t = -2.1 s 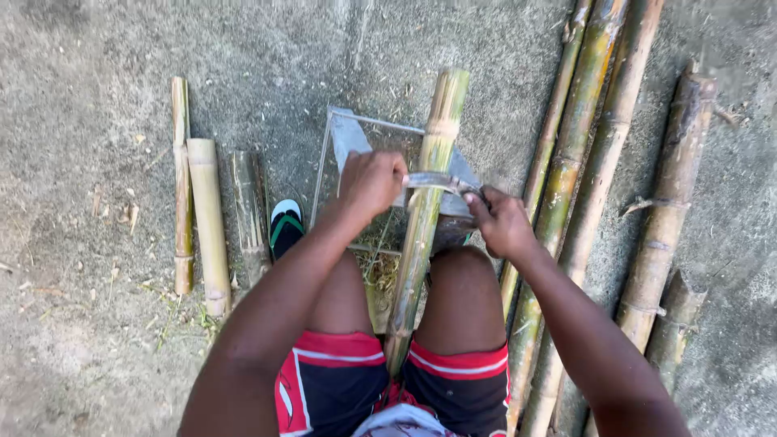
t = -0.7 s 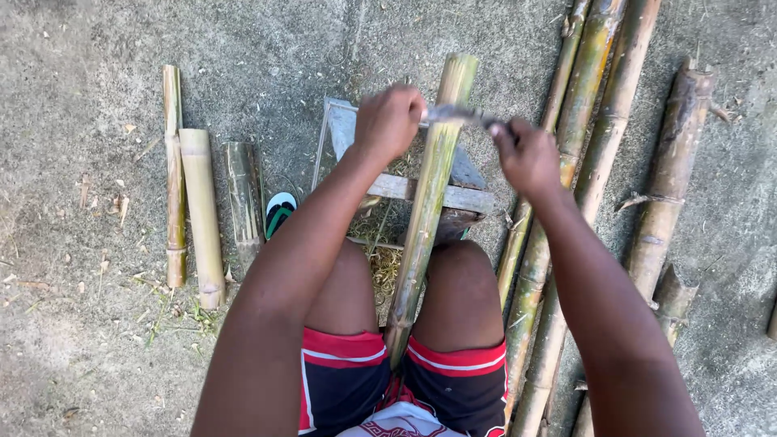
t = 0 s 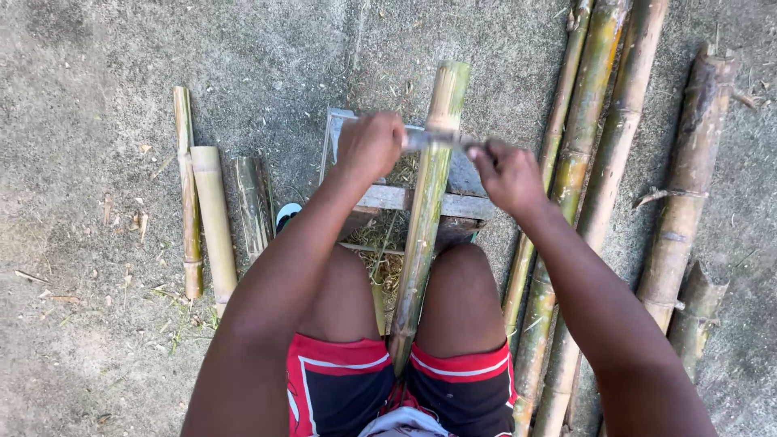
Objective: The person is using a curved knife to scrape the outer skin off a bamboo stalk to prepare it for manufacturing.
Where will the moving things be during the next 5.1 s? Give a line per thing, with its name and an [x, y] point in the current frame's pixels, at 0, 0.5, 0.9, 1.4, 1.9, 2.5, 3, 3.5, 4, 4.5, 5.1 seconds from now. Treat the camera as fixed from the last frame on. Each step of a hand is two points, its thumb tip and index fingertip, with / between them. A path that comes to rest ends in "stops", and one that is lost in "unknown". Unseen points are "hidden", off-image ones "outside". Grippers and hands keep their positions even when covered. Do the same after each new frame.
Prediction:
curved knife: [442, 138] [459, 51] [435, 179] [462, 54] [438, 155] [462, 115] [439, 197] [435, 275] [454, 125] [448, 168] [433, 313]
left hand: [395, 138]/[396, 143] [415, 50]/[412, 52] [388, 180]/[389, 184] [421, 55]/[415, 57] [393, 153]/[390, 159] [422, 113]/[414, 115] [400, 195]/[392, 196] [393, 281]/[389, 284] [417, 124]/[411, 121] [409, 164]/[403, 163] [391, 318]/[390, 321]
right hand: [475, 150]/[486, 167] [487, 65]/[500, 79] [465, 184]/[469, 195] [485, 71]/[494, 86] [460, 167]/[467, 177] [482, 131]/[488, 138] [461, 208]/[473, 216] [454, 281]/[465, 286] [478, 142]/[489, 151] [473, 181]/[485, 191] [452, 320]/[461, 320]

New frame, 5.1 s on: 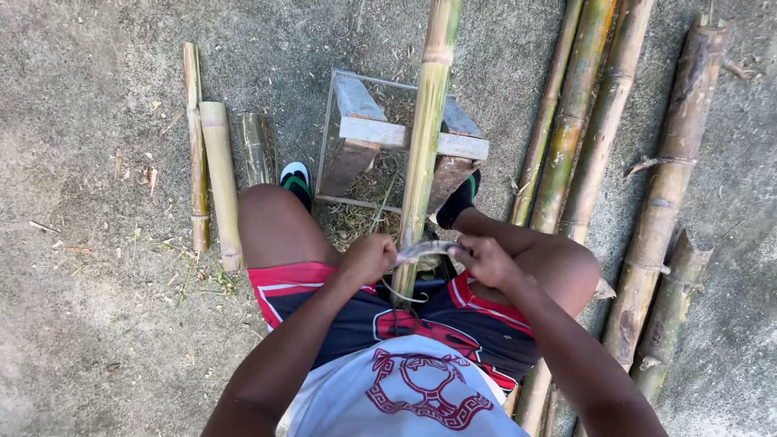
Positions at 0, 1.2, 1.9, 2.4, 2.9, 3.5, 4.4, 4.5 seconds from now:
curved knife: [433, 248] [450, 137] [445, 179] [447, 82] [445, 136] [430, 255] [443, 75] [443, 85]
left hand: [393, 253]/[391, 255] [404, 128]/[402, 134] [403, 177]/[402, 181] [412, 76]/[409, 77] [407, 131]/[403, 133] [388, 251]/[385, 256] [399, 74]/[401, 74] [397, 81]/[397, 86]
right hand: [451, 252]/[459, 255] [468, 150]/[476, 162] [470, 187]/[476, 188] [471, 98]/[484, 112] [465, 151]/[477, 158] [449, 261]/[461, 265] [467, 89]/[475, 101] [466, 95]/[476, 112]

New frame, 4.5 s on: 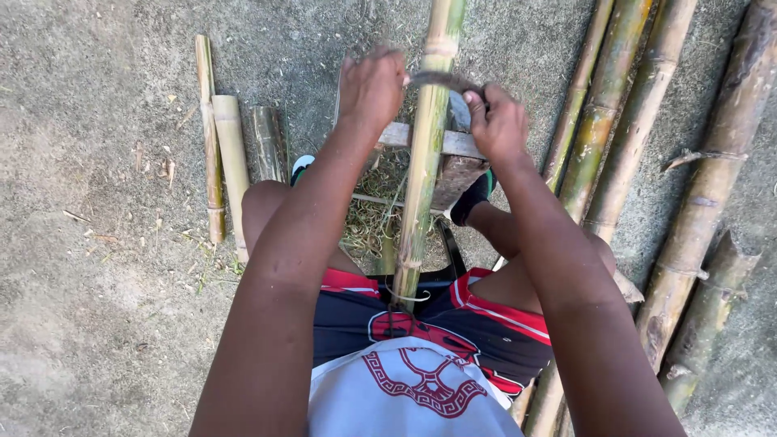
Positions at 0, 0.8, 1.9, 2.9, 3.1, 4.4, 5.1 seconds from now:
curved knife: [446, 80] [447, 68] [439, 100] [420, 271] [448, 199] [455, 69] [436, 200]
left hand: [397, 78]/[398, 83] [405, 65]/[405, 63] [392, 99]/[392, 101] [380, 275]/[379, 276] [389, 228]/[379, 210] [426, 65]/[416, 66] [404, 197]/[400, 202]
right hand: [470, 91]/[482, 108] [470, 86]/[480, 98] [462, 111]/[474, 123] [439, 272]/[451, 277] [478, 229]/[476, 240] [474, 82]/[486, 98] [456, 209]/[469, 217]

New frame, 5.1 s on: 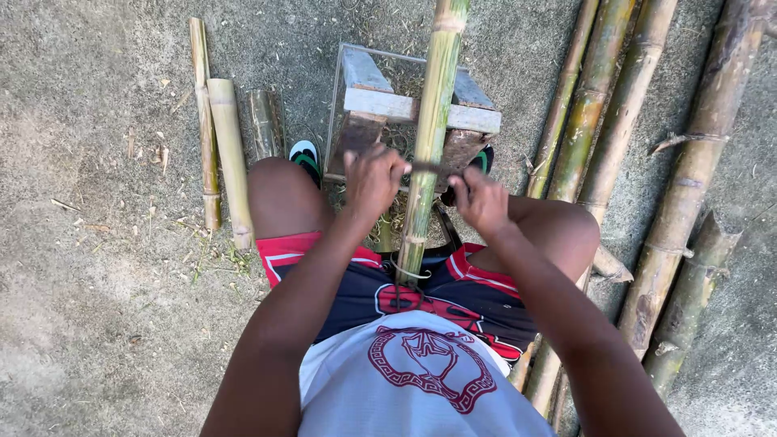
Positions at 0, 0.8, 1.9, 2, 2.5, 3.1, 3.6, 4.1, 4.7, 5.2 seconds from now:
curved knife: [435, 169] [457, 48] [442, 181] [445, 131] [436, 150] [436, 180] [484, 49] [459, 31] outside [438, 54]
left hand: [403, 166]/[399, 171] [418, 43]/[417, 44] [401, 182]/[400, 185] [404, 132]/[405, 134] [403, 144]/[399, 147] [393, 196]/[380, 173] [430, 202]/[397, 167] [429, 44]/[412, 5] outside [402, 53]/[403, 58]
right hand: [453, 177]/[466, 186] [481, 65]/[490, 79] [467, 192]/[470, 199] [469, 145]/[475, 155] [457, 166]/[467, 175] [459, 204]/[459, 219] [510, 97]/[501, 118] [490, 49]/[496, 73] outside [475, 54]/[481, 79]

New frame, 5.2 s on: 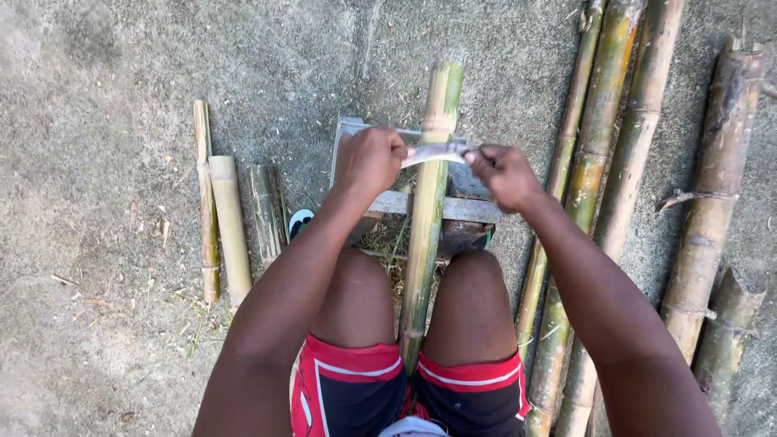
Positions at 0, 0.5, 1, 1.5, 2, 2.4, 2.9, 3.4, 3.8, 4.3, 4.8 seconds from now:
curved knife: [437, 152] [457, 50] [442, 149] [458, 59] [443, 134] [459, 61] [458, 70] [451, 118] [458, 56] [451, 143] [457, 114]
left hand: [402, 152]/[403, 157] [418, 48]/[414, 47] [395, 139]/[396, 149] [422, 56]/[416, 57] [402, 129]/[401, 138] [419, 61]/[417, 61] [413, 67]/[409, 69] [407, 126]/[404, 131] [424, 53]/[414, 52] [415, 155]/[413, 160] [451, 257]/[390, 225]
right hand: [473, 150]/[481, 171] [479, 62]/[490, 80] [467, 154]/[479, 175] [481, 71]/[486, 84] [473, 140]/[465, 146] [483, 73]/[488, 91] [480, 79]/[481, 99] [473, 119]/[478, 137] [476, 67]/[476, 80] [472, 148]/[477, 162] [495, 133]/[495, 154]

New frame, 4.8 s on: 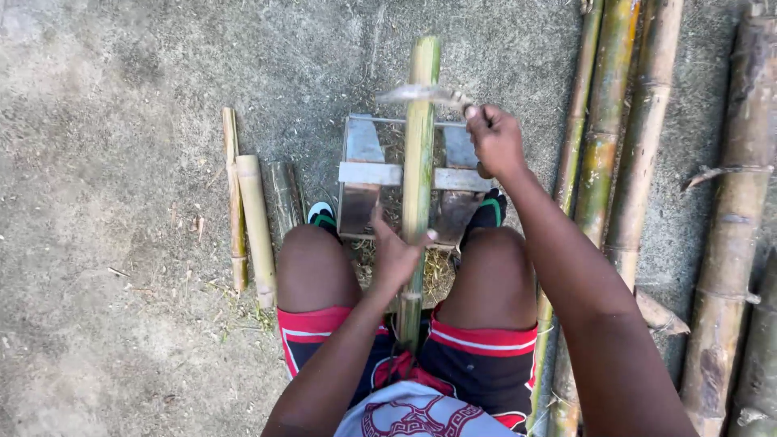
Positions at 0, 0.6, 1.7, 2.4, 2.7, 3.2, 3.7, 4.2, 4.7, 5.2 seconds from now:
curved knife: [432, 93] [434, 116] [434, 185] [433, 272] [439, 155] [441, 143] [427, 296] [487, 157] [436, 160] [440, 97]
green partly scraped bamboo stalk: [418, 194] [431, 204] [430, 201] [430, 201] [430, 201] [430, 201] [430, 201] [426, 196] [433, 204] [425, 212]
left hand: [432, 233]/[375, 205] [449, 256]/[405, 223] [400, 182]/[397, 182] [397, 281]/[397, 283] [399, 156]/[401, 158] [400, 139]/[400, 143] [389, 303]/[389, 299] [432, 298]/[419, 272] [440, 293]/[395, 252] [404, 103]/[403, 99]
right hand: [470, 110]/[472, 131] [463, 128]/[476, 136] [457, 195]/[473, 205] [452, 276]/[460, 283] [463, 168]/[462, 173] [461, 156]/[475, 168] [452, 302]/[463, 306] [508, 201]/[498, 215] [470, 178]/[477, 192] [471, 106]/[478, 116]

